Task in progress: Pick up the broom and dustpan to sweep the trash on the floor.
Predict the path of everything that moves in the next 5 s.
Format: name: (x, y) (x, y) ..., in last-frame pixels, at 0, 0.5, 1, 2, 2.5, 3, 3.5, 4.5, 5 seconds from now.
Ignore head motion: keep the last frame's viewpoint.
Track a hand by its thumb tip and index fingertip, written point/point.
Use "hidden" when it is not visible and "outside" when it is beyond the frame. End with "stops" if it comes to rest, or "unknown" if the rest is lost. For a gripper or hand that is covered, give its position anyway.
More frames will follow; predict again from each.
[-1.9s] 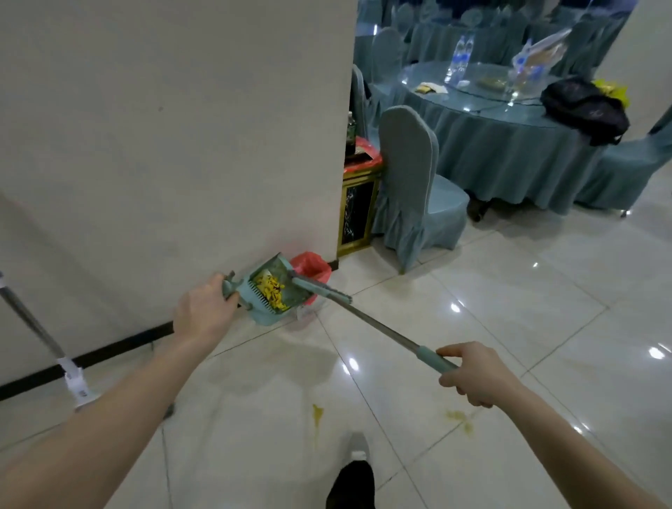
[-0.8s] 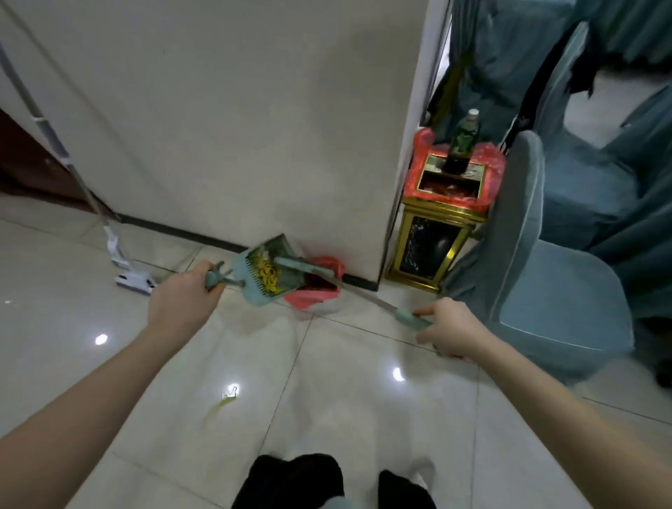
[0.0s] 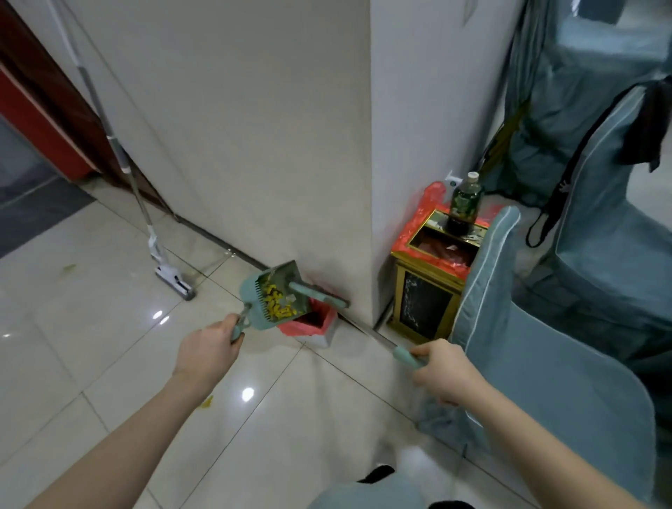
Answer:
teal long-handled dustpan: (273, 297) (310, 309) (284, 310) (270, 299) (279, 300) (274, 296) (276, 293) (267, 299) (204, 336)
teal broom with yellow tip: (368, 331) (400, 337) (388, 337) (365, 339) (369, 336) (358, 341) (345, 334) (349, 355) (328, 355)
yellow trash scraps: (276, 301) (292, 316) (286, 319) (267, 314) (279, 321) (275, 320) (283, 323) hidden hidden
left hand: (240, 334)/(233, 325) (292, 362)/(288, 341) (276, 345)/(266, 337) (252, 363)/(263, 350) (271, 347)/(279, 340) (259, 348)/(267, 340) (265, 351)/(275, 342) (236, 360)/(246, 350) (183, 381)/(173, 371)
right hand: (420, 374)/(411, 348) (465, 389)/(446, 360) (459, 389)/(439, 361) (419, 376)/(402, 360) (431, 376)/(411, 357) (412, 373)/(400, 361) (398, 373)/(386, 357) (405, 392)/(392, 380) (391, 382)/(379, 363)

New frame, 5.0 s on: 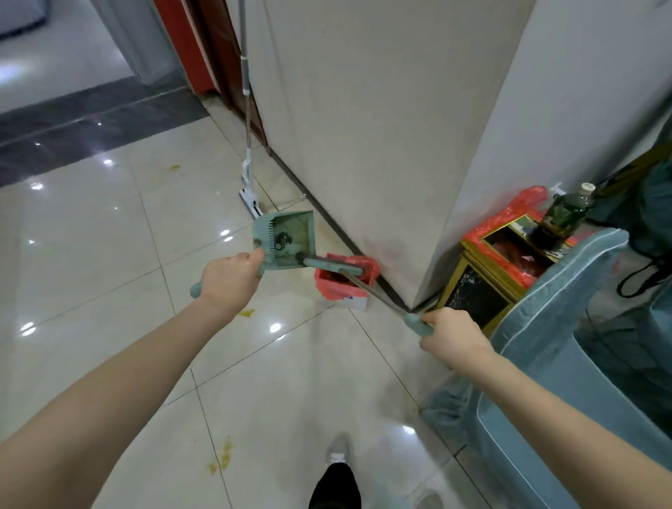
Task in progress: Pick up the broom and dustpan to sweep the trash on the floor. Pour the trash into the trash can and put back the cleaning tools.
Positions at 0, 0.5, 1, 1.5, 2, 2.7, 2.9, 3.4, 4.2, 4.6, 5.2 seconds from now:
teal long-handled dustpan: (282, 239) (235, 331) (314, 354) (379, 349) (365, 329) (377, 315) (380, 314) (348, 295) (239, 274) (232, 219) (250, 182)
teal broom with yellow tip: (377, 294) (335, 287) (331, 316) (385, 325) (415, 329) (438, 322) (440, 320) (391, 288) (277, 242) (259, 195) (271, 171)
left hand: (257, 267)/(252, 257) (208, 313)/(201, 311) (291, 338)/(289, 321) (375, 356)/(372, 327) (417, 344)/(404, 321) (433, 328)/(425, 318) (437, 326)/(427, 316) (402, 288)/(390, 288) (282, 235)/(273, 243) (264, 180)/(260, 192) (263, 155)/(260, 151)
right hand: (426, 337)/(420, 319) (364, 306)/(355, 292) (334, 287)/(334, 290) (354, 286)/(360, 286) (408, 281)/(403, 280) (440, 254)/(437, 259) (445, 249)/(454, 264) (380, 222)/(394, 232) (238, 175)/(254, 179) (221, 119)/(233, 124) (236, 96)/(245, 100)

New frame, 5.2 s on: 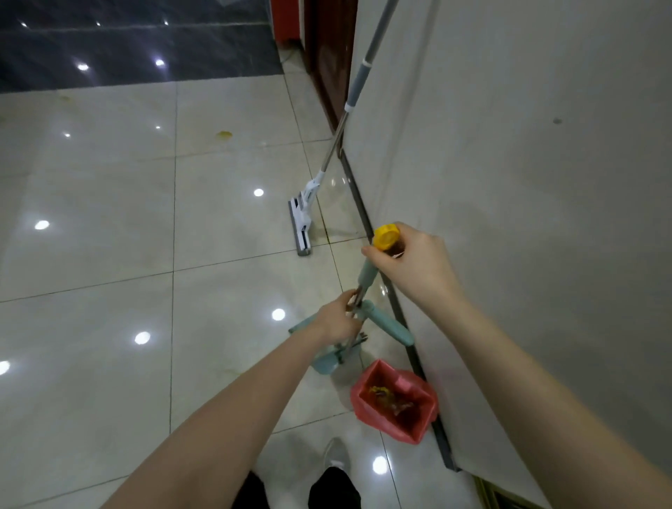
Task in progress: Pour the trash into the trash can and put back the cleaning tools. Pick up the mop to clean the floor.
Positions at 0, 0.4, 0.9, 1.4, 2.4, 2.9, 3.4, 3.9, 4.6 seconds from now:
teal long-handled dustpan: (327, 356) (336, 341) (336, 341) (336, 341) (336, 341) (336, 341) (336, 341) (336, 341) hidden
teal broom with yellow tip: (358, 297) (349, 314) (349, 314) hidden hidden hidden hidden hidden hidden
white and gray sponge mop: (358, 86) (358, 86) (358, 86) (358, 86) (338, 50) (292, 3) (246, 74) (239, 105) (226, 84)
left hand: (363, 314)/(357, 288) (295, 274)/(301, 250) (207, 134)/(220, 128) (277, 42)/(283, 38) (334, 43)/(335, 42) outside (243, 65)/(251, 61) (243, 103)/(245, 104) (241, 87)/(241, 92)
right hand: (364, 245)/(377, 251) (342, 210)/(355, 192) (269, 87)/(283, 77) (335, 18)/(342, 2) outside outside (248, 39)/(254, 44) (245, 93)/(244, 91) (239, 75)/(234, 64)

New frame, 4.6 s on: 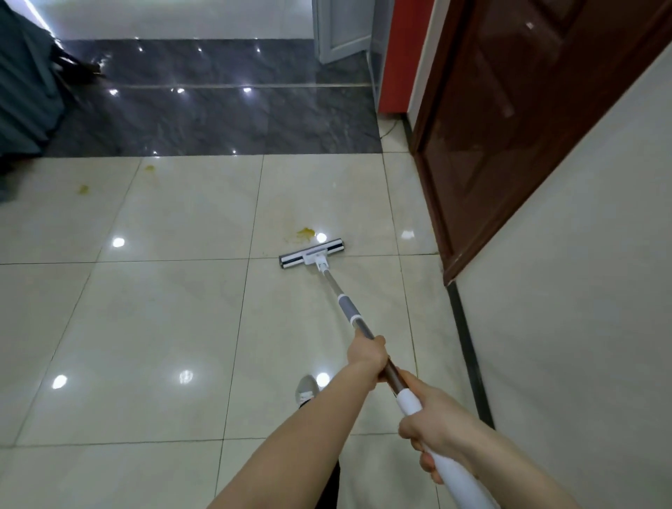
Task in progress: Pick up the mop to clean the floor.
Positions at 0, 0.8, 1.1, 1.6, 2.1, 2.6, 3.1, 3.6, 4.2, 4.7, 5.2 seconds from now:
white and gray sponge mop: (349, 309) (295, 231) (308, 315) (310, 359) (277, 253) (257, 162) (265, 95) (246, 61) (237, 27) (289, 40) (272, 55)
left hand: (378, 340)/(372, 333) (320, 257)/(313, 253) (350, 351)/(334, 337) (348, 397)/(338, 382) (302, 275)/(299, 273) (282, 174)/(277, 178) (289, 98)/(284, 104) (269, 62)/(263, 68) (258, 28)/(254, 33) (312, 33)/(307, 42) (295, 48)/(288, 58)
right hand: (407, 427)/(388, 360) (317, 290)/(307, 257) (361, 433)/(340, 372) outside/(337, 461) (293, 317)/(278, 294) (275, 173)/(263, 162) (298, 85)/(284, 83) (281, 43)/(264, 43) outside outside/(321, 6) (326, 19)/(301, 26)

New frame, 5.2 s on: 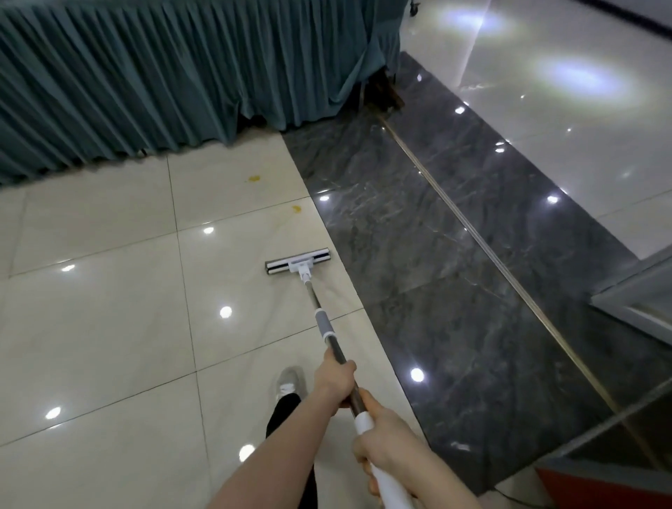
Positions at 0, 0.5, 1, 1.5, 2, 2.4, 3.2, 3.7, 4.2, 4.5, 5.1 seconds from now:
white and gray sponge mop: (324, 323) (280, 183) (280, 112) (309, 75) (353, 56) (399, 37) (425, 16) (355, 23) (280, 17) (233, 10) (282, 6)
left hand: (350, 363)/(341, 351) (305, 213)/(302, 213) (302, 135)/(299, 138) (329, 93)/(324, 99) (371, 70)/(360, 81) (410, 50)/(403, 62) (423, 35)/(420, 42) (362, 37)/(357, 48) (290, 31)/(290, 42) (250, 19)/(251, 25) (299, 12)/(292, 21)
right hand: (368, 448)/(344, 380) (305, 229)/(291, 207) (309, 133)/(295, 123) (348, 85)/(329, 82) (399, 50)/(382, 55) (440, 29)/(432, 33) (465, 1)/(452, 5) (399, 10)/(380, 14) (322, 5)/(306, 9) (270, 11)/(261, 16) (318, 2)/(305, 8)

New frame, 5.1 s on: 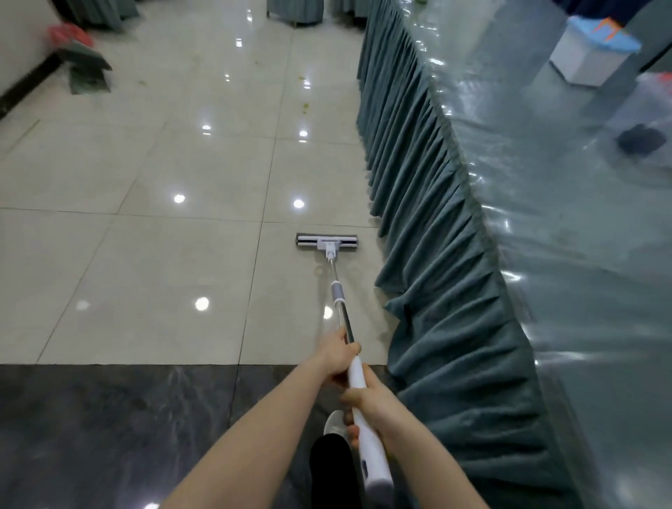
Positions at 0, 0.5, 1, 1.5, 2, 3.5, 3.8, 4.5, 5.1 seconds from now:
white and gray sponge mop: (338, 292) outside outside outside (297, 310) (292, 21) (299, 1) outside outside
left hand: (357, 346)/(355, 333) outside outside outside (320, 354)/(325, 353) (300, 49)/(301, 47) (306, 26)/(307, 24) outside outside
right hand: (345, 398)/(348, 357) outside outside outside (305, 419)/(303, 389) (292, 36)/(289, 32) (300, 15)/(298, 13) outside outside

